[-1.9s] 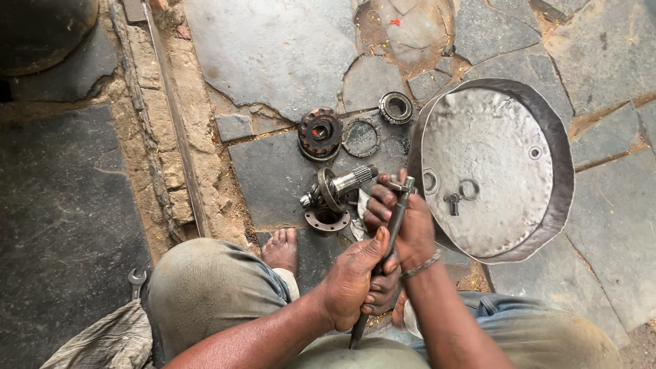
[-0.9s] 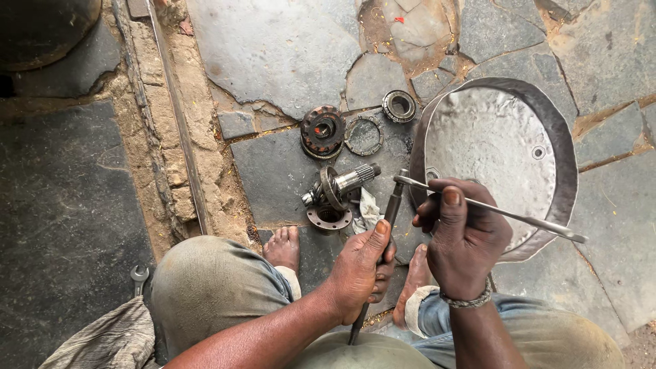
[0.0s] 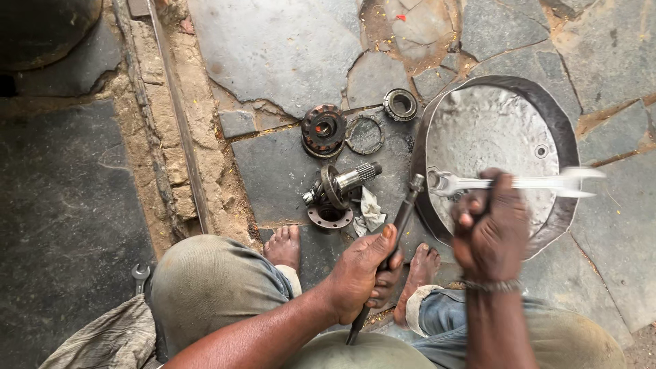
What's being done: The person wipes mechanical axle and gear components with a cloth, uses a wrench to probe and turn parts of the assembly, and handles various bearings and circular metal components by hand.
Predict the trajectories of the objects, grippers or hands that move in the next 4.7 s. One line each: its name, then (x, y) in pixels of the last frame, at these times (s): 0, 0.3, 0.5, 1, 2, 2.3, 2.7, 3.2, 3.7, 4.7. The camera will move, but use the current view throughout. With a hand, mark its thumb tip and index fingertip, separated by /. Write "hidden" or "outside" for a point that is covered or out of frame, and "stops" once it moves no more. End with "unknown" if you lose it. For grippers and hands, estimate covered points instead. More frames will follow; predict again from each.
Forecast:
long dark steel shaft with nut: (384, 259) (377, 258) (374, 257) (384, 261) (375, 257) (377, 257) (372, 253) (374, 255) (386, 262) (374, 254)
silver double open-ended wrench: (512, 183) (499, 214) (463, 209) (409, 192) (432, 204) (477, 194) (451, 203) (461, 189) (487, 185) (445, 179)
left hand: (385, 226)/(390, 265) (381, 224)/(386, 260) (380, 222)/(385, 255) (385, 226)/(390, 265) (385, 222)/(389, 253) (383, 224)/(389, 257) (382, 222)/(385, 254) (378, 221)/(385, 253) (387, 228)/(394, 266) (377, 221)/(384, 255)
right hand: (511, 177)/(484, 180) (461, 194)/(449, 190) (431, 192)/(425, 187) (423, 165)/(407, 175) (405, 189)/(408, 189) (470, 182)/(455, 189) (421, 183)/(427, 186) (448, 180)/(438, 185) (495, 175)/(474, 183) (444, 166)/(431, 172)

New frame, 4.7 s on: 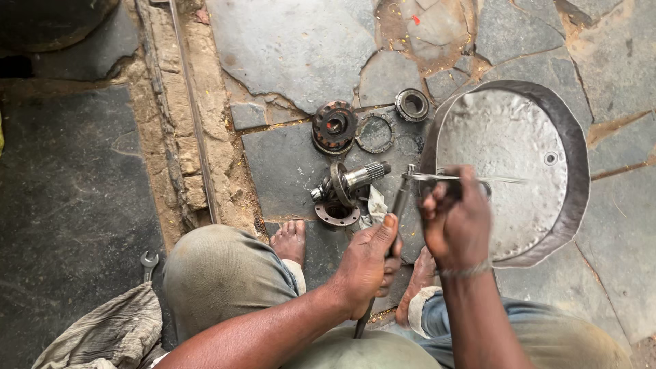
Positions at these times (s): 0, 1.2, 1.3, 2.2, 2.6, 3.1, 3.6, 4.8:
silver double open-ended wrench: (459, 178) (424, 196) (424, 196) (484, 185) (512, 197) (486, 199) (450, 180) (464, 185)
right hand: (459, 166)/(445, 171) (433, 185)/(410, 183) (432, 185)/(411, 183) (476, 170)/(457, 179) (502, 184)/(493, 176) (474, 185)/(468, 181) (487, 174)/(467, 174) (500, 180)/(475, 181)

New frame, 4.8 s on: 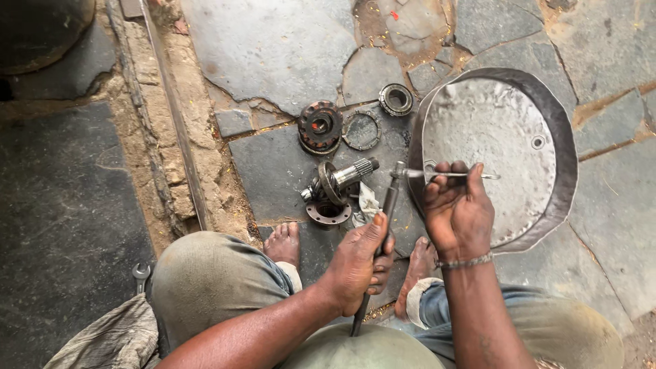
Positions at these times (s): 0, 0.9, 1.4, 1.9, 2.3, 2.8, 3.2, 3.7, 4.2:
silver double open-ended wrench: (449, 174) (429, 178) (473, 186) (467, 185) (468, 197) (452, 176) (474, 184) (466, 182) (461, 181)
right hand: (483, 167)/(459, 170) (461, 166)/(442, 171) (502, 176)/(469, 176) (500, 179)/(471, 181) (473, 192)/(453, 185) (487, 165)/(456, 170) (505, 176)/(478, 178) (493, 172)/(464, 173) (495, 173)/(467, 176)

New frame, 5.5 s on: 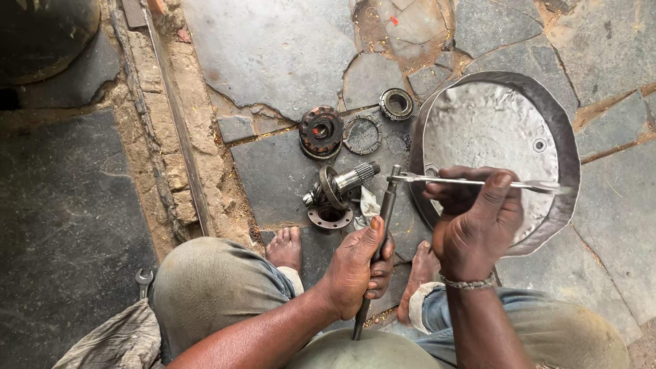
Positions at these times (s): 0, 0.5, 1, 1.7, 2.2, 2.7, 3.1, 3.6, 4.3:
silver double open-ended wrench: (480, 182) (403, 185) (479, 179) (397, 186) (461, 180) (415, 202) (414, 200) (414, 200) (419, 197)
right hand: (507, 174)/(478, 174) (424, 166)/(410, 174) (517, 171)/(484, 171) (418, 162)/(398, 174) (488, 166)/(464, 174) (420, 188)/(394, 181) (422, 188)/(395, 179) (422, 190)/(397, 182) (414, 186)/(403, 175)

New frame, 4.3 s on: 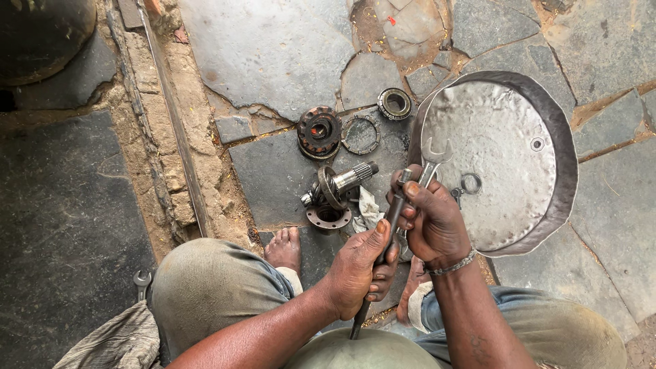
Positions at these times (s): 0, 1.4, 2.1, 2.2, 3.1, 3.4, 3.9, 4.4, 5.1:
right hand: (413, 186)/(403, 174) (413, 183)/(403, 174) (412, 181)/(400, 177) (411, 180)/(401, 174) (412, 184)/(402, 176) (417, 185)/(395, 179) (416, 182)/(398, 178) (414, 183)/(401, 180) (396, 184)/(396, 184)

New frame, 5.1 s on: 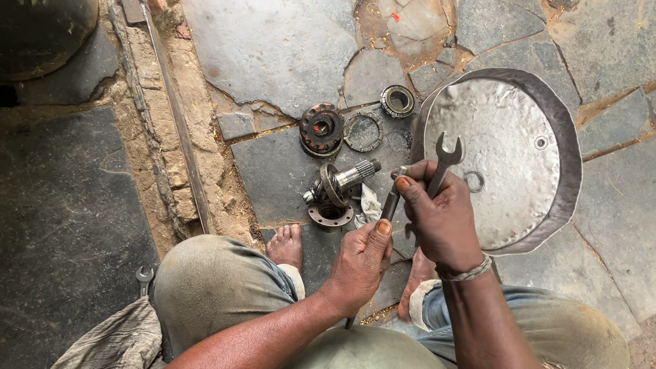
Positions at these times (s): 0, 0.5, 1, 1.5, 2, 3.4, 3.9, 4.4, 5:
long dark steel shaft with nut: (376, 248) (378, 248) (373, 247) (374, 247) (372, 246) (371, 249) (362, 252) (370, 253) (375, 254)
silver double open-ended wrench: (430, 192) (431, 192) (458, 180) (452, 179) (469, 191) (406, 173) (338, 209) (478, 180) (410, 177)
left hand: (387, 225)/(387, 254) (391, 226)/(389, 255) (373, 216)/(380, 248) (372, 216)/(380, 250) (384, 220)/(382, 249) (365, 216)/(376, 253) (383, 243)/(371, 256) (367, 223)/(373, 253) (368, 222)/(378, 256)
right hand: (401, 182)/(400, 182) (413, 181)/(396, 178) (463, 151)/(441, 167) (486, 164)/(458, 171) (465, 176)/(452, 177) (435, 161)/(426, 166) (324, 218)/(326, 203) (531, 168)/(502, 174) (439, 164)/(433, 170)

